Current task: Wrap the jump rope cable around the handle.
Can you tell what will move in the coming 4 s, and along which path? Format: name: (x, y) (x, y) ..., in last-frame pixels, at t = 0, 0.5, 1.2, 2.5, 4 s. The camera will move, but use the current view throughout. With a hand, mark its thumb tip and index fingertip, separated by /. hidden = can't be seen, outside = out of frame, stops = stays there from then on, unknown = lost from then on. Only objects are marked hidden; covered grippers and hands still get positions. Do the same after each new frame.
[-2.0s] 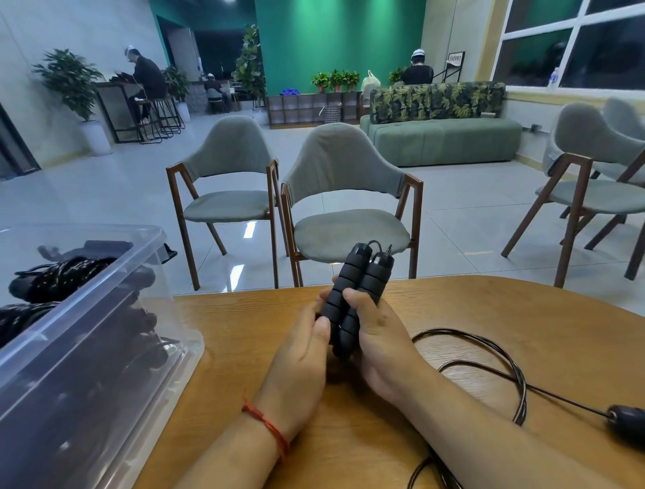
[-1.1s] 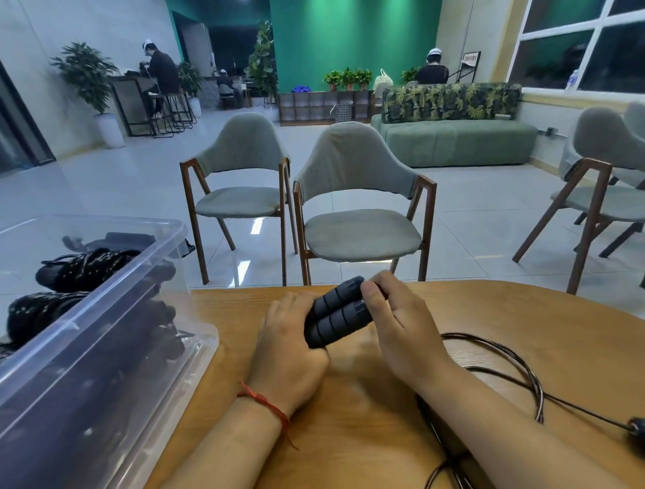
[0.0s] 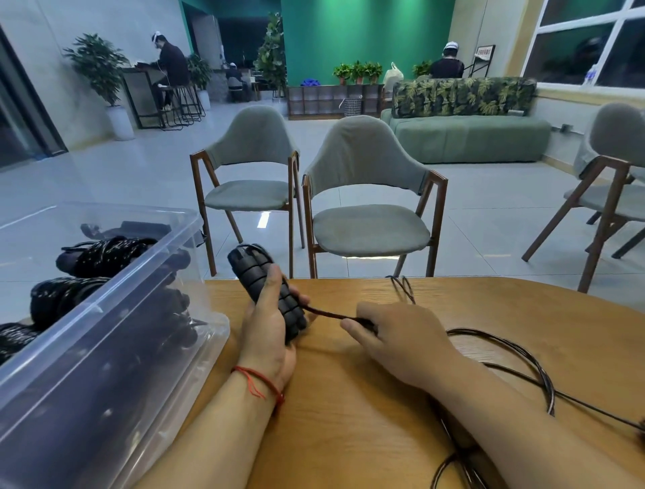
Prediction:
black jump rope with foam handles: (268, 290) (288, 275) (383, 335) (303, 290) (343, 298)
left hand: (279, 267)/(288, 279) (293, 263)/(288, 272) (362, 322)/(373, 289) (284, 288)/(320, 295) (325, 295)/(336, 290)
right hand: (343, 318)/(364, 335) (365, 273)/(393, 287) (370, 281)/(387, 295) (336, 314)/(340, 326) (336, 287)/(362, 303)

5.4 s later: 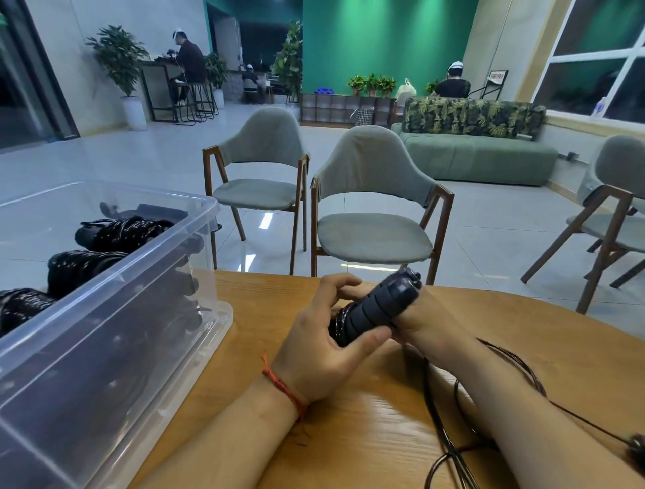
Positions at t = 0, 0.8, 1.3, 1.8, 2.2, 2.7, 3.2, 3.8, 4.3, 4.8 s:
black jump rope with foam handles: (371, 309) (269, 263) (322, 273) (361, 314) (358, 318) (405, 347) (383, 320) (291, 267) (305, 268) (345, 289)
left hand: (384, 328)/(362, 281) (275, 254)/(267, 255) (314, 272)/(309, 253) (386, 329)/(367, 311) (361, 320)/(363, 334) (410, 363)/(396, 280) (394, 347)/(378, 284) (301, 263)/(299, 263) (303, 263)/(294, 251) (361, 296)/(339, 258)
right hand: (367, 308)/(365, 313) (365, 298)/(372, 306) (351, 289)/(372, 302) (332, 311)/(364, 329) (325, 326)/(365, 335) (387, 306)/(397, 311) (371, 296)/(380, 301) (353, 303)/(356, 315) (348, 297)/(350, 303) (353, 285)/(370, 303)

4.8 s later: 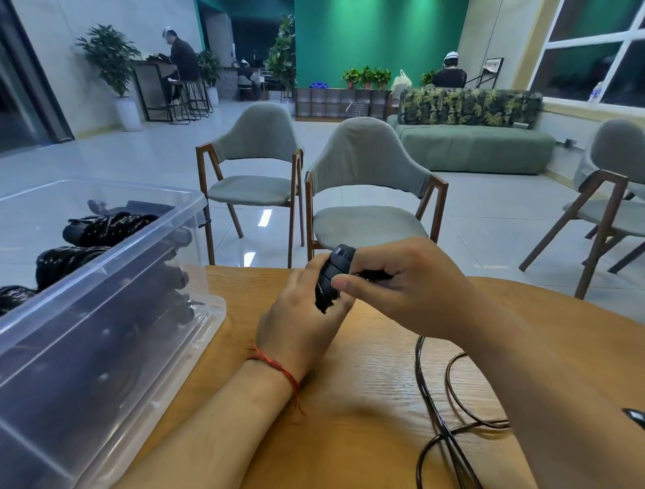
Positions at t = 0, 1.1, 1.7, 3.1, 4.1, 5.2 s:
black jump rope with foam handles: (333, 278) (373, 306) (297, 267) (351, 307) (344, 277) (341, 271)
left hand: (350, 286)/(329, 248) (363, 323)/(373, 282) (290, 262)/(301, 264) (372, 307)/(356, 300) (319, 273)/(335, 268) (315, 260)/(361, 286)
right hand: (338, 273)/(356, 291) (367, 271)/(377, 282) (345, 282)/(351, 305) (337, 288)/(358, 302) (362, 271)/(365, 286) (357, 246)/(351, 274)

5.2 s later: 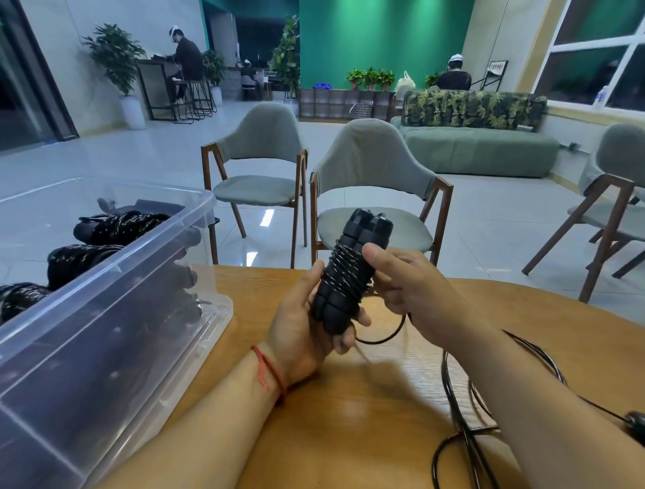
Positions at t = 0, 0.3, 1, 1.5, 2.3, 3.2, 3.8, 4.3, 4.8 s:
black jump rope with foam handles: (350, 272) (334, 297) (335, 263) (344, 290) (334, 276) (350, 285) (343, 301) (315, 285) (300, 273)
left hand: (324, 261)/(368, 287) (321, 260)/(384, 308) (340, 269)/(337, 265) (326, 264)/(371, 295) (334, 270)/(344, 276) (344, 272)/(362, 265) (346, 282)/(369, 276) (332, 275)/(314, 257) (310, 259)/(294, 254)
right hand: (367, 248)/(361, 275) (356, 274)/(345, 299) (354, 264)/(340, 269) (358, 268)/(346, 279) (346, 270)/(337, 264) (348, 277)/(339, 265) (347, 290)/(334, 281) (338, 288)/(341, 272) (323, 294)/(318, 270)

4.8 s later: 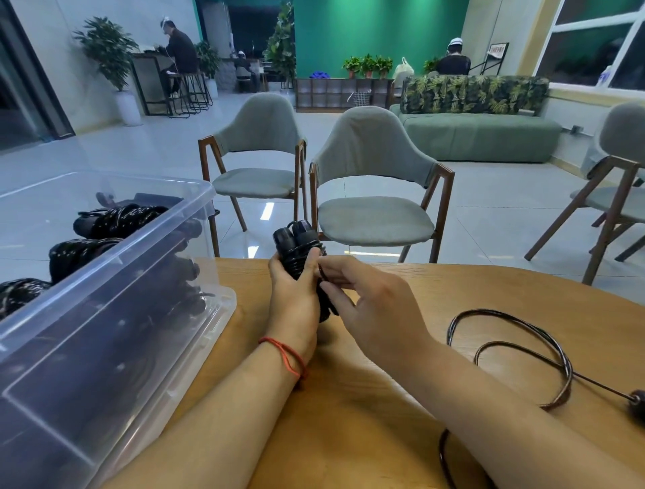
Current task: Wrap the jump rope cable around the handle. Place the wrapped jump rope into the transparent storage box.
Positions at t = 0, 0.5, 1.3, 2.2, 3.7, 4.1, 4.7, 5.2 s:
black jump rope with foam handles: (302, 262) (319, 265) (340, 263) (214, 159) outside outside outside outside
left hand: (311, 249)/(296, 244) (329, 267)/(325, 255) (326, 248)/(335, 235) (172, 136)/(193, 98) outside outside outside outside
right hand: (326, 283)/(321, 259) (334, 297)/(311, 279) (344, 266)/(354, 227) (229, 118)/(230, 72) outside outside/(13, 297) outside (24, 248)/(38, 224)

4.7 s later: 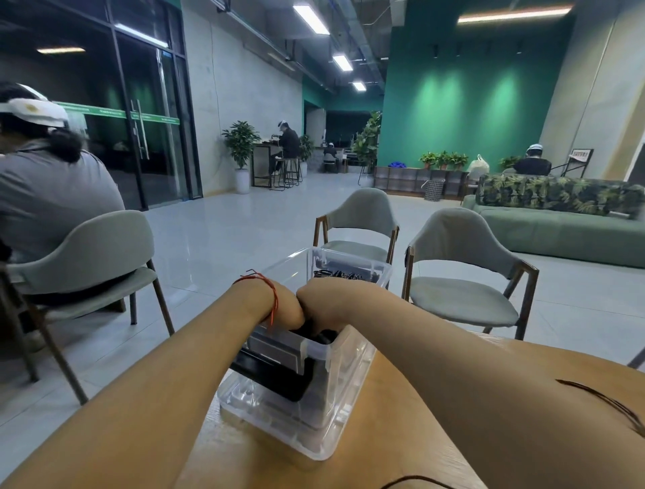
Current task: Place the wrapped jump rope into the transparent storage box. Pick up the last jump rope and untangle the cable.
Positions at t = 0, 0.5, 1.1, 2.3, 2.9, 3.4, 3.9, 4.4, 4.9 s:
black jump rope with foam handles: (314, 331) (315, 317) (310, 312) stops
black jump rope with foam handles: (605, 401) (605, 401) (605, 401) outside outside (584, 390) (604, 419) (641, 456) (637, 457)
left hand: (288, 320)/(281, 329) (289, 317)/(295, 315) (366, 297)/(365, 286) (556, 479)/(548, 458) (454, 365)/(424, 345) (481, 387)/(471, 378) (487, 379)/(478, 374) (628, 476)/(578, 445) (579, 415)/(565, 409)
right hand: (317, 328)/(316, 320) (342, 286)/(337, 276) (412, 284)/(402, 271) outside (628, 306)/(637, 320) (523, 248)/(508, 257) (514, 311)/(518, 322) outside (570, 390)/(563, 414)

